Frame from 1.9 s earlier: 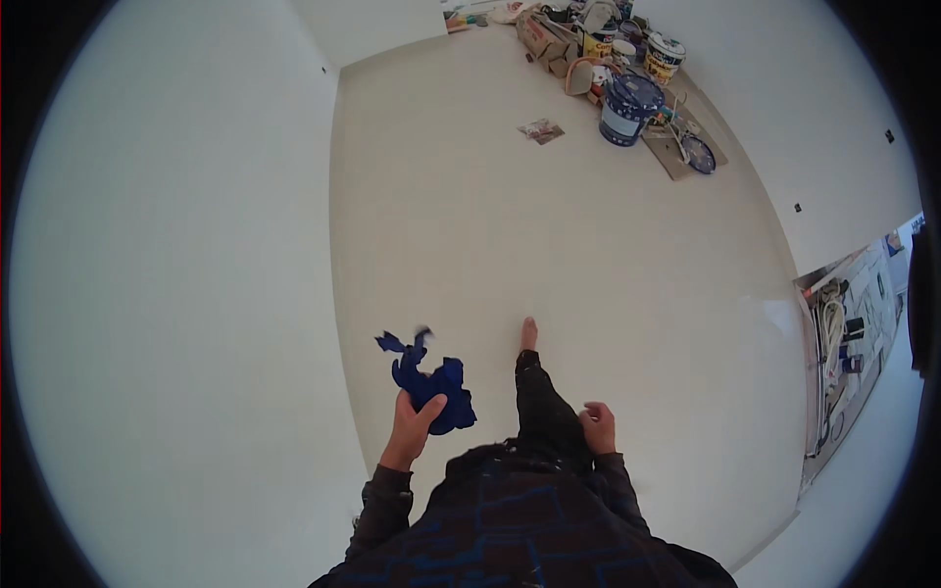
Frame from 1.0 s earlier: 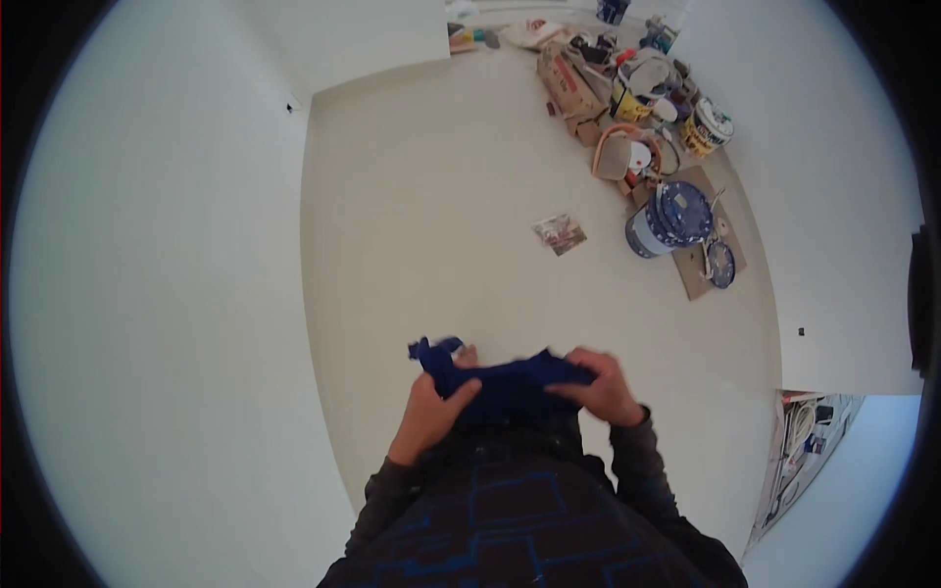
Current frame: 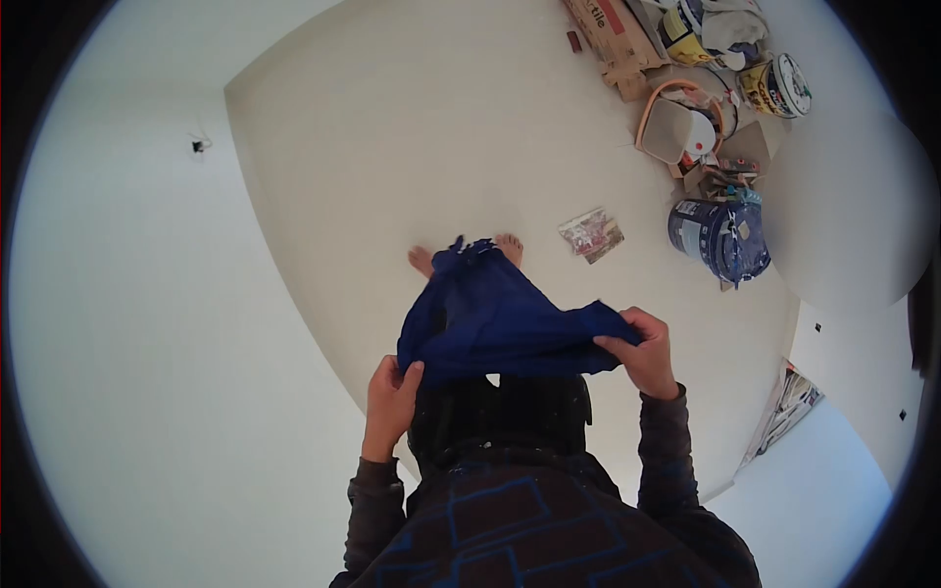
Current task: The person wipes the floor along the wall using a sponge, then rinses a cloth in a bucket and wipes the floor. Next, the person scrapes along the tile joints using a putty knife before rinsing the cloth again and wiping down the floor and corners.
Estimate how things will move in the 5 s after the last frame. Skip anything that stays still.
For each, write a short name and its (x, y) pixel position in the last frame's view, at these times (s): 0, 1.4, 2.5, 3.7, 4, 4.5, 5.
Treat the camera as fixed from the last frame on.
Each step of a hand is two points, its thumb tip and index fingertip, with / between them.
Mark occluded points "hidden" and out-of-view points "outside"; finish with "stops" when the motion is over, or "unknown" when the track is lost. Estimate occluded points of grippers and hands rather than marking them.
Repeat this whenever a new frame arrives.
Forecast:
torn dark blue cloth: (497, 323) (498, 159) (497, 148) (470, 50) (441, 85) (384, 50) (322, 67)
left hand: (419, 364)/(414, 366) (486, 180)/(489, 164) (419, 106)/(412, 97) (416, 105)/(408, 93) (416, 106)/(407, 95) (418, 107)/(409, 96) (419, 107)/(415, 99)
right hand: (594, 343)/(602, 333) (506, 137)/(527, 127) (502, 138)/(525, 132) (461, 38)/(459, 22) (429, 82)/(425, 64) (368, 41)/(362, 27) (296, 71)/(287, 64)

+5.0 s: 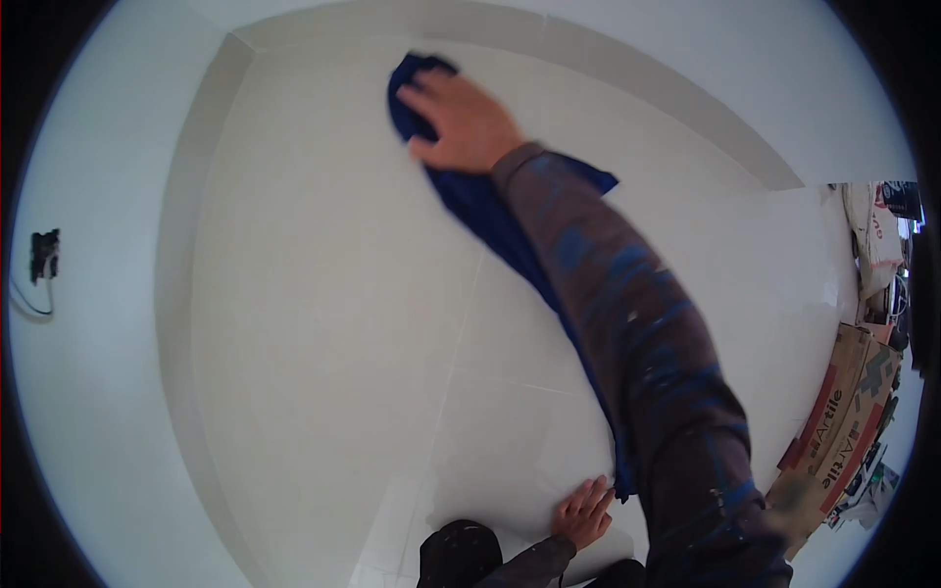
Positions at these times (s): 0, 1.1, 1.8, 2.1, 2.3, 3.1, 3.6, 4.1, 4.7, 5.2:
torn dark blue cloth: (500, 213) (379, 145) (318, 115) (308, 109) (313, 112) (309, 93) (303, 122) (332, 119) (352, 103) (317, 195)
left hand: (604, 510)/(611, 491) (372, 347)/(333, 325) (378, 349)/(343, 326) (374, 349)/(338, 324) (373, 351)/(338, 324) (375, 351)/(340, 323) (372, 349)/(338, 322) (374, 351)/(336, 322) (382, 351)/(344, 326) (389, 358)/(354, 337)
right hand: (417, 149)/(409, 93) (317, 86)/(322, 46) (261, 70)/(265, 60) (250, 67)/(240, 47) (253, 72)/(249, 56) (232, 75)/(239, 46) (226, 168)/(220, 149) (298, 72)/(286, 42) (260, 85)/(252, 65) (201, 336)/(197, 324)

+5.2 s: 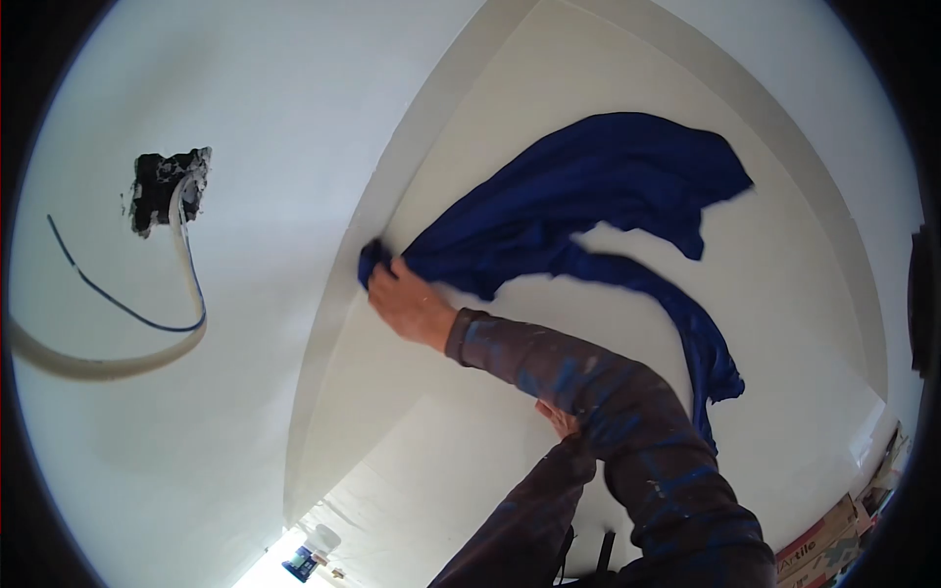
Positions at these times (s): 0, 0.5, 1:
torn dark blue cloth: (581, 206) (625, 178) (537, 213)
right hand: (389, 296)/(384, 278) (493, 66)/(503, 56) (361, 227)/(373, 206)

